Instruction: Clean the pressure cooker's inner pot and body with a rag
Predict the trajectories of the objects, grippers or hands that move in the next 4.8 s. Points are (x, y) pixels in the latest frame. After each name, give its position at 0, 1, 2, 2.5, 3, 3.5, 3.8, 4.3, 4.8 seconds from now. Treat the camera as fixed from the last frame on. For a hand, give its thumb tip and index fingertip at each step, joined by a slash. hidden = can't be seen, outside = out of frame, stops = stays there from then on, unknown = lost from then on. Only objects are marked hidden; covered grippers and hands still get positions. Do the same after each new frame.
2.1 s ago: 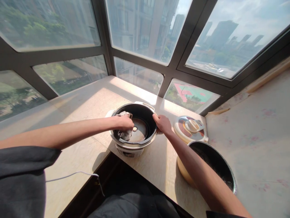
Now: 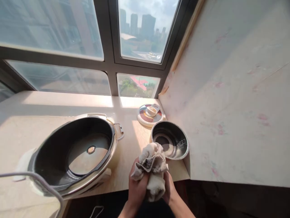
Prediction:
beige cleaning rag: (152, 170) (168, 189) (180, 175) (174, 164) (172, 168) (169, 175) (165, 183) stops
black inner pot: (169, 141) (169, 141) (171, 144) (169, 147) (171, 159) (175, 181) (135, 171) (5, 171) (56, 151)
left hand: (148, 166)/(146, 158) (178, 194)/(175, 182) (161, 150)/(155, 142) (154, 155)/(153, 156) (147, 162)/(151, 170) (137, 180)/(142, 151) unknown
right hand: (158, 162)/(151, 162) (168, 196)/(169, 179) (182, 177)/(184, 169) (173, 154)/(177, 147) (190, 156)/(188, 154) (249, 174)/(217, 149) (197, 172)/(174, 137) (90, 127)/(85, 109) (96, 126)/(92, 121)

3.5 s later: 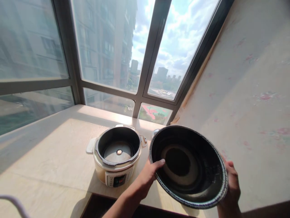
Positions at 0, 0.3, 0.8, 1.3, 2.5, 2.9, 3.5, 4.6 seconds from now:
black inner pot: (187, 167) (164, 153) (123, 131) (121, 136) (121, 143) (121, 144) (121, 145) (119, 145)
right hand: (226, 159)/(211, 150) (196, 147)/(186, 135) (148, 124)/(144, 117) (142, 127)/(138, 125) (139, 140)/(139, 141) (138, 141)/(136, 139) (138, 143)/(137, 135) unknown

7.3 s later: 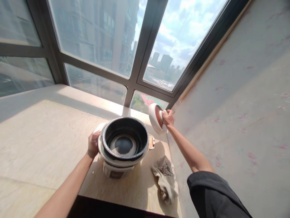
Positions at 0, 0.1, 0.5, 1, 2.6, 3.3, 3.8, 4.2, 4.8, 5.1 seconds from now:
white and gold pressure cooker body: (123, 153) (123, 153) (120, 156) (118, 159) (120, 160) stops
white and brown pressure cooker lid: (158, 119) (159, 117) (148, 126) (131, 134) hidden (129, 135) stops
right hand: (163, 112)/(167, 111) (164, 109)/(169, 108) (148, 111)/(154, 104) (129, 122)/(134, 113) unknown

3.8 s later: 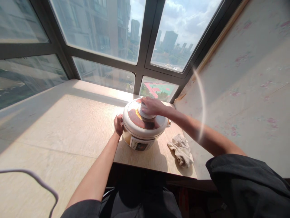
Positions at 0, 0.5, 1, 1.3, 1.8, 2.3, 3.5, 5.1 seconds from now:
white and gold pressure cooker body: (142, 136) (142, 137) (142, 137) (142, 137) (142, 137) (142, 137) (142, 137) (172, 148)
white and brown pressure cooker lid: (145, 117) (144, 118) (145, 118) (145, 118) (144, 118) (144, 118) (145, 117) (175, 127)
left hand: (122, 113)/(122, 120) (122, 113)/(121, 121) (122, 113)/(122, 120) (122, 113)/(122, 120) (122, 113)/(122, 120) (122, 114)/(121, 120) (122, 113)/(121, 119) (156, 123)/(156, 128)
right hand: (142, 108)/(141, 103) (142, 107)/(140, 103) (140, 108)/(141, 102) (141, 108)/(140, 102) (141, 106)/(140, 101) (141, 108)/(140, 102) (143, 111)/(137, 103) (202, 134)/(194, 129)

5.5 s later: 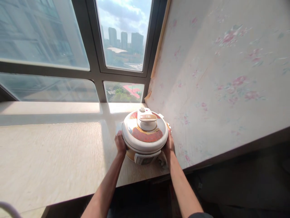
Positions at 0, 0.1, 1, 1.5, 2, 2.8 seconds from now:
left hand: (119, 130)/(123, 135) (118, 131)/(124, 134) (109, 162)/(113, 160) stops
right hand: (169, 129)/(163, 125) (170, 131)/(164, 129) (116, 159)/(114, 162) stops

